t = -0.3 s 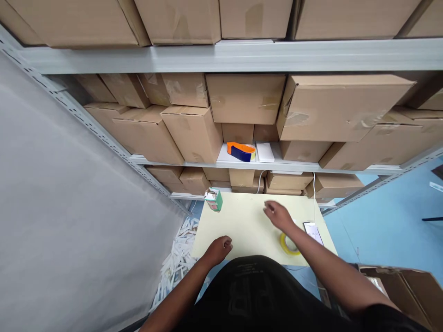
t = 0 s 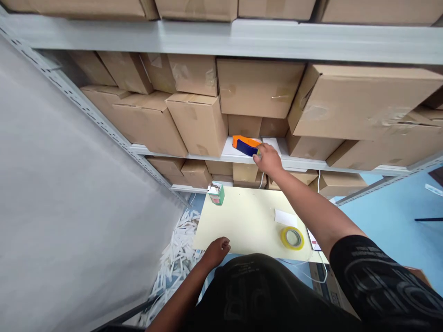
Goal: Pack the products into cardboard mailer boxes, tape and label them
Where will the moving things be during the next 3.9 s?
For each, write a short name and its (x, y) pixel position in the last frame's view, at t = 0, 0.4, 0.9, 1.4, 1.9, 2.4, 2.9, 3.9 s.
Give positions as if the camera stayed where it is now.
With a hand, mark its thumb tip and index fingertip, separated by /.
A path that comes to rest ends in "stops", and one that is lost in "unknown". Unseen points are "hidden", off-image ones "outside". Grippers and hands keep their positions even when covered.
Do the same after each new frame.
orange and blue tape dispenser: (247, 146) (244, 144) (250, 144) (265, 217) stops
yellow tape roll: (292, 238) (292, 238) (292, 238) (292, 238) (292, 238) (293, 237) (299, 200) (302, 197)
left hand: (229, 246)/(230, 244) (219, 258)/(221, 255) (224, 257)/(225, 256) (230, 259)/(231, 257) (227, 268)/(226, 267) (232, 263)/(231, 261) (233, 266)/(232, 265) unknown
right hand: (256, 156)/(256, 149) (241, 150)/(244, 142) (251, 151)/(255, 149) (267, 226)/(268, 225) (276, 238)/(279, 234) (292, 245)/(291, 244) (298, 205)/(297, 203) (286, 219)/(285, 216)

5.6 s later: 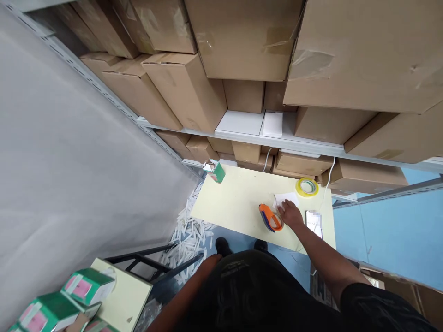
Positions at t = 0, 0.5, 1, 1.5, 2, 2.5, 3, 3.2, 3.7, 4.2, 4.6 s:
right hand: (279, 207)/(282, 203) (278, 211)/(279, 207) (235, 234)/(238, 229) (190, 240)/(193, 236) (132, 319)/(142, 306) outside outside outside outside outside outside

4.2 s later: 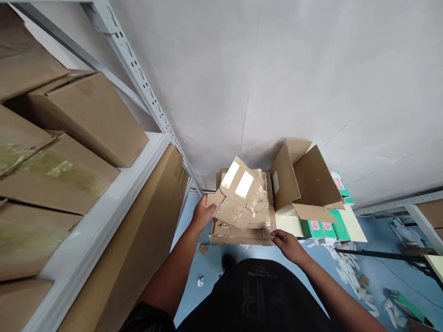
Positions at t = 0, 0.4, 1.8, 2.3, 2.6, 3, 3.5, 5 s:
small cardboard mailer box: (237, 192) (236, 192) outside outside outside outside outside outside
left hand: (216, 203)/(215, 196) (213, 211)/(209, 205) outside outside outside outside outside outside
right hand: (272, 237)/(271, 239) (270, 240)/(269, 240) outside outside outside outside outside outside

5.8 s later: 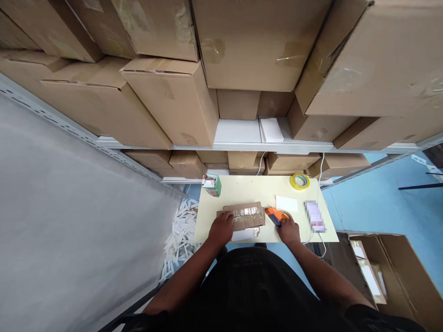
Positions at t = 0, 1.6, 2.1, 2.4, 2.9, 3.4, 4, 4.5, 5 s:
orange and blue tape dispenser: (278, 217) (254, 217) (255, 216) (257, 215) (257, 213) (286, 208) (286, 213) (285, 231) (287, 217)
small cardboard mailer box: (244, 219) (244, 224) (247, 222) (249, 221) (251, 220) (255, 216) stops
left hand: (230, 224)/(235, 218) (218, 218)/(219, 220) unknown
right hand: (278, 226)/(279, 221) (255, 219)/(259, 218) (256, 219)/(262, 219) (258, 216)/(264, 217) (257, 215)/(262, 215) (286, 210)/(295, 212) (283, 212)/(289, 213) (287, 223)/(290, 234) (288, 225)/(289, 220)

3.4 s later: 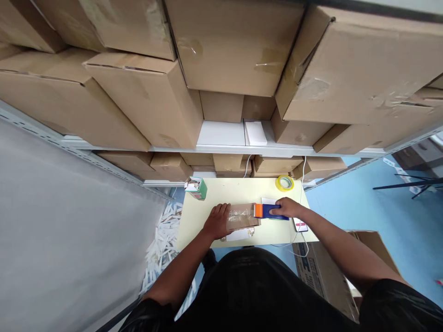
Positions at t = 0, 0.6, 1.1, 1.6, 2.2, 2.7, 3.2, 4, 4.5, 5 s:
orange and blue tape dispenser: (271, 211) (272, 216) (270, 234) (273, 220) (277, 222) stops
left hand: (233, 230)/(231, 205) (232, 230)/(231, 205) (232, 228)/(230, 206) (223, 214)/(222, 211) (223, 235)/(219, 218) (222, 216)/(224, 217) (217, 219)/(217, 217) (221, 235)/(219, 221) (220, 232)/(218, 223) (223, 230)/(220, 221)
right hand: (269, 214)/(278, 215) (268, 216)/(274, 216) (271, 226)/(274, 237) (273, 228)/(274, 223) (260, 218)/(258, 221) unknown

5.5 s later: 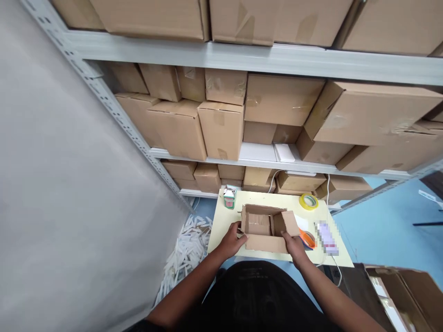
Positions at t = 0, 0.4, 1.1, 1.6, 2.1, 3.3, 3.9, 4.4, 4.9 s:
small cardboard mailer box: (267, 228) (262, 235) outside outside outside outside hidden hidden outside
left hand: (247, 237)/(245, 225) (248, 251)/(242, 244) outside unknown
right hand: (281, 232)/(280, 230) (277, 230)/(274, 231) (248, 302)/(245, 294) outside outside outside unknown

